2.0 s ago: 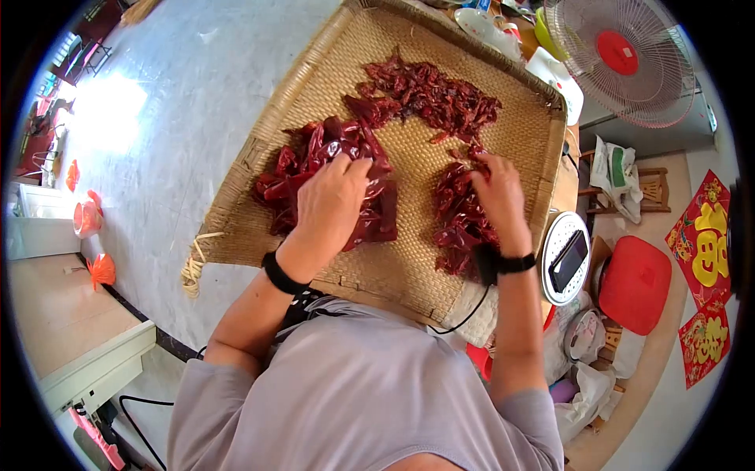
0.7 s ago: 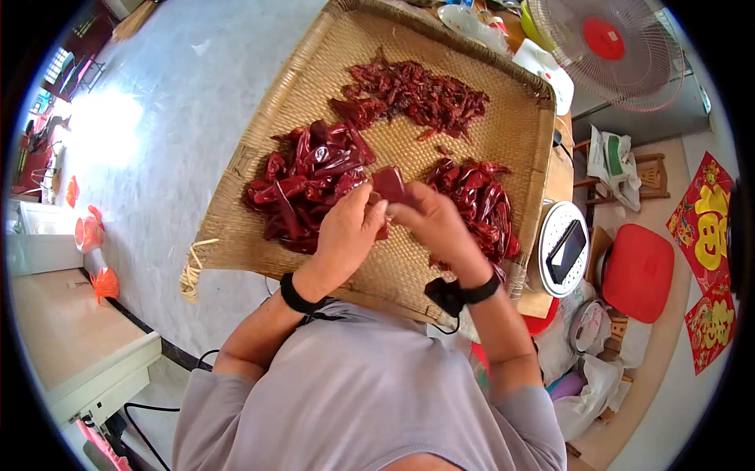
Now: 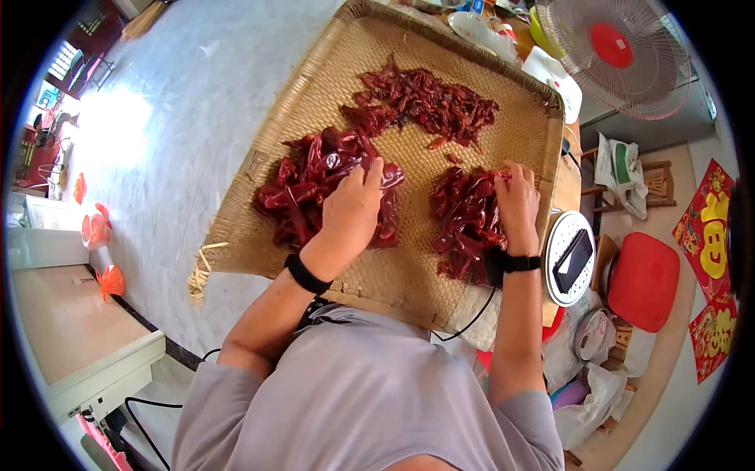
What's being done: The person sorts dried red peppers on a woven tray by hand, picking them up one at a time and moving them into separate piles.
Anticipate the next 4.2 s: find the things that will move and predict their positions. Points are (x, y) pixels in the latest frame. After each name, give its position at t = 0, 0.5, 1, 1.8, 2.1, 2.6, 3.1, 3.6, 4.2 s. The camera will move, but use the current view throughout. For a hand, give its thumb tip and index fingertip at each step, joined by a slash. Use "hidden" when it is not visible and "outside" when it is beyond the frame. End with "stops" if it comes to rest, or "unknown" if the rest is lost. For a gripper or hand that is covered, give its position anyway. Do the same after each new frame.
glossy red dried pepper: hidden (506, 170) (406, 202) hidden hidden hidden hidden hidden hidden
dark red dried pepper: hidden hidden hidden (430, 215) (386, 205) hidden hidden hidden hidden
small dark red dried pepper: hidden hidden hidden hidden (418, 208) (415, 208) (409, 235) (407, 244) (370, 200)
left hand: (375, 195)/(377, 163) (374, 218)/(382, 192) (386, 217)/(387, 187) (415, 240)/(425, 208) (383, 216)/(372, 202) (368, 211)/(362, 175) (395, 245)/(398, 228) (405, 249)/(406, 230) (354, 218)/(368, 195)
right hand: (498, 176)/(507, 163) (501, 170)/(507, 165) (455, 207)/(461, 196) (445, 226)/(445, 209) (436, 235)/(444, 211) (416, 237)/(422, 208) (413, 244)/(422, 224) (406, 258)/(411, 242) (416, 250)/(418, 247)

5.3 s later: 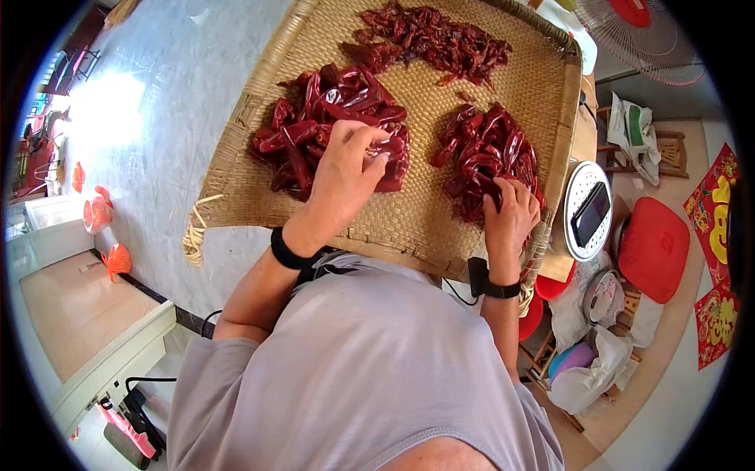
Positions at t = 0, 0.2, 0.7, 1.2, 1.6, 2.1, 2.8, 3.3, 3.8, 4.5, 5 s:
thin red dried pepper: (492, 188) (503, 190) (414, 154) (381, 141) hidden hidden hidden hidden hidden hidden hidden
slender red dried pepper: hidden hidden hidden (500, 167) (425, 171) hidden hidden hidden hidden hidden hidden
small red dried pepper: hidden hidden hidden hidden hidden (439, 154) (412, 94) (400, 71) stops
long glossy red dried pepper: hidden hidden hidden hidden hidden hidden hidden hidden (468, 118) (423, 126) (394, 101)
left hand: (379, 157)/(383, 136) (399, 178)/(406, 155) (404, 162)/(404, 152) (384, 150)/(387, 133) (407, 173)/(412, 159) (370, 118)/(368, 89) (400, 166)/(399, 133) (391, 194)/(393, 163) (386, 193)/(390, 166) (409, 177)/(414, 158) (400, 142)/(404, 117)
right hand: (491, 199)/(501, 179) (496, 193)/(505, 179) (473, 188)/(480, 163) (499, 173)/(504, 157) (441, 180)/(446, 160) (439, 163)/(444, 147) (436, 133)/(445, 109) (440, 149)/(444, 134) (475, 128)/(468, 110) (441, 122)/(440, 112) (472, 122)/(466, 109)

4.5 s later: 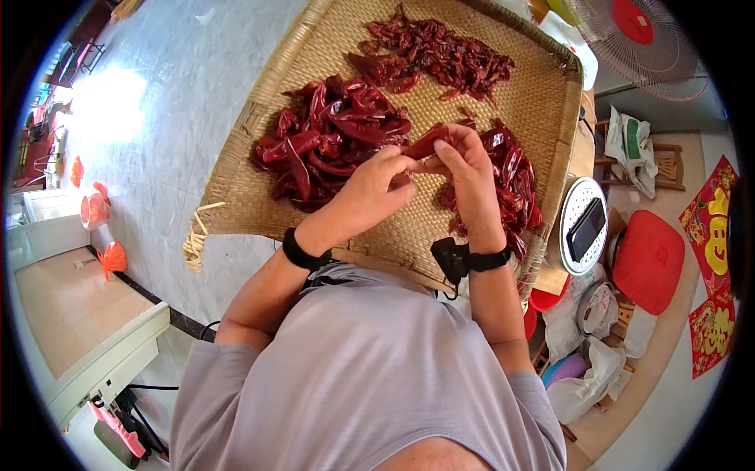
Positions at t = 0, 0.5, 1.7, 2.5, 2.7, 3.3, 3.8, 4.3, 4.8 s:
long glossy red dried pepper: (426, 142) (398, 117) hidden hidden hidden hidden hidden hidden hidden
wide red dried pepper: hidden hidden (440, 147) (377, 150) hidden hidden hidden hidden hidden
tapered dark red dried pepper: hidden hidden hidden (453, 188) (453, 181) (425, 209) (423, 192) stops
left hand: (411, 192)/(416, 174) (403, 158)/(407, 133) (418, 172)/(409, 146) (379, 159)/(376, 135) (406, 184)/(410, 167) (418, 208)/(423, 188) (411, 236)/(429, 214) (407, 226)/(408, 213) (416, 243)/(418, 227)
right hand: (444, 139)/(443, 129) (472, 138)/(467, 125) (432, 164)/(423, 151) (464, 189)/(457, 172) (470, 187)/(466, 171) (446, 200)/(449, 187) (455, 208)/(461, 191) (508, 214)/(518, 197) (513, 220)/(521, 205)

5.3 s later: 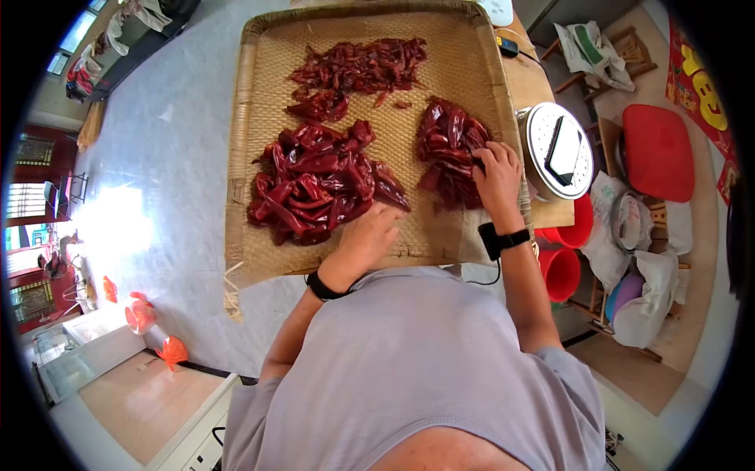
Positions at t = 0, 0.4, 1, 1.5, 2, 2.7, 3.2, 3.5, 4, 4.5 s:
narrow red dried pepper: (462, 159) (456, 164) (421, 217) (395, 215) (402, 221) (402, 221) hidden hidden hidden hidden
shiny red dried pepper: hidden hidden (446, 179) (446, 179) (411, 220) (398, 209) hidden hidden hidden hidden
flat red dried pepper: hidden hidden hidden hidden hidden (484, 163) (477, 164) (408, 201) (374, 185) hidden
pointed red dried pepper: hidden hidden (427, 175) (427, 175) (427, 175) (427, 175) (427, 175) (427, 175) (424, 180) (394, 200)
left hand: (395, 230)/(397, 215) (387, 223)/(393, 209) (402, 227)/(409, 209) (386, 222)/(389, 204) (398, 229)/(405, 207) (392, 227)/(396, 210) (400, 232)/(402, 215) (406, 220)/(397, 198) (370, 209)/(363, 186) (386, 205)/(381, 184)
right hand: (478, 167)/(478, 154) (482, 176)/(481, 165) (436, 220)/(433, 210) (445, 195)/(453, 176) (426, 227)/(422, 214) (474, 169)/(491, 156) (476, 164)/(482, 161) (412, 214)/(410, 210) (436, 185)/(424, 170) (397, 211)/(395, 195)

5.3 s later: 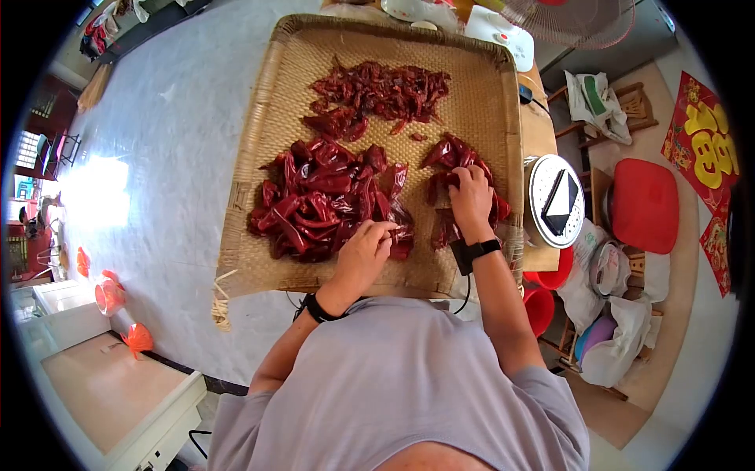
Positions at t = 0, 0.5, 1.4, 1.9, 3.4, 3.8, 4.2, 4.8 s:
flat maroon dried pepper: (446, 183) (409, 208) (398, 213) hidden hidden hidden hidden hidden
large smooth red dried pepper: hidden (444, 217) (360, 193) stops
curved dark red dried pepper: hidden hidden (423, 184) (413, 201) (397, 192) stops
short maroon dried pepper: hidden hidden hidden hidden (441, 169) (412, 193) stops
left hand: (384, 242)/(391, 226) (396, 217)/(392, 198) (352, 210)/(325, 180) (371, 223)/(371, 205) (389, 245)/(395, 229) (389, 244)/(394, 229) (387, 247)/(391, 232) (387, 251)/(392, 236)
right hand: (456, 188)/(456, 169) (440, 224)/(434, 209) (430, 194)/(429, 176) (419, 205)/(423, 187) (451, 182)/(453, 164) (416, 198)/(420, 187) (454, 168)/(456, 152) (455, 169)/(464, 157)

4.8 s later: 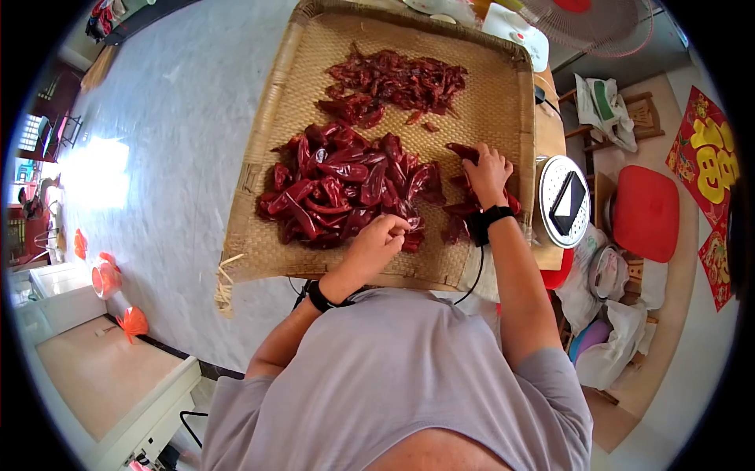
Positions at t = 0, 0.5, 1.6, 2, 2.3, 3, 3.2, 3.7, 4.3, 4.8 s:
long dark red dried pepper: (464, 152) (429, 180) hidden hidden hidden hidden hidden hidden hidden hidden
short wide red dried pepper: hidden (351, 107) (350, 109) (384, 118) (389, 132) hidden hidden hidden hidden hidden
broad bright red dried pepper: hidden hidden (508, 200) (508, 200) (508, 200) (499, 195) (505, 195) (431, 181) stops
left hand: (400, 240)/(406, 226) (358, 174)/(363, 153) (331, 122)/(330, 110) (373, 121)/(370, 112) (374, 136)/(372, 125) (295, 153)/(287, 144) (302, 159)/(296, 145) (416, 215)/(409, 196) (424, 196)/(409, 192) (422, 201)/(406, 192)
right hand: (468, 163)/(478, 151) (429, 180)/(434, 167) (449, 233)/(447, 222) (446, 231)/(443, 222) (456, 235)/(453, 227) (503, 209)/(512, 193) (503, 205)/(512, 198) (443, 189)/(440, 179) (438, 193)/(435, 188) (446, 181)/(440, 181)

